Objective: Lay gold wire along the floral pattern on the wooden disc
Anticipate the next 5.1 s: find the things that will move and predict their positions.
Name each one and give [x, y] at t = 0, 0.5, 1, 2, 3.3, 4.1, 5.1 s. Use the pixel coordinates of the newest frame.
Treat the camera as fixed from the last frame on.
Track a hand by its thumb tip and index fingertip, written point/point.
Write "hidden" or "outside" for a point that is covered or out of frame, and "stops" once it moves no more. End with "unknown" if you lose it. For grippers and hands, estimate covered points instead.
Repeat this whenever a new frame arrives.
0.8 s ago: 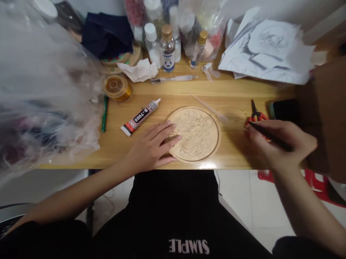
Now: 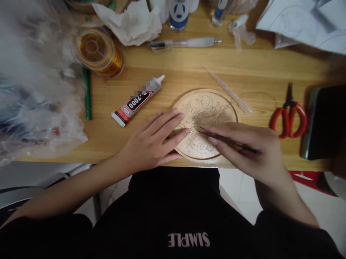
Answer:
black tweezers: [228, 141] [221, 131] [220, 130] [220, 133] [223, 139] stops
right hand: [211, 143]/[201, 129] [209, 136]/[196, 130] [206, 135]/[194, 127] [208, 137]/[196, 128] [210, 139]/[199, 132] stops

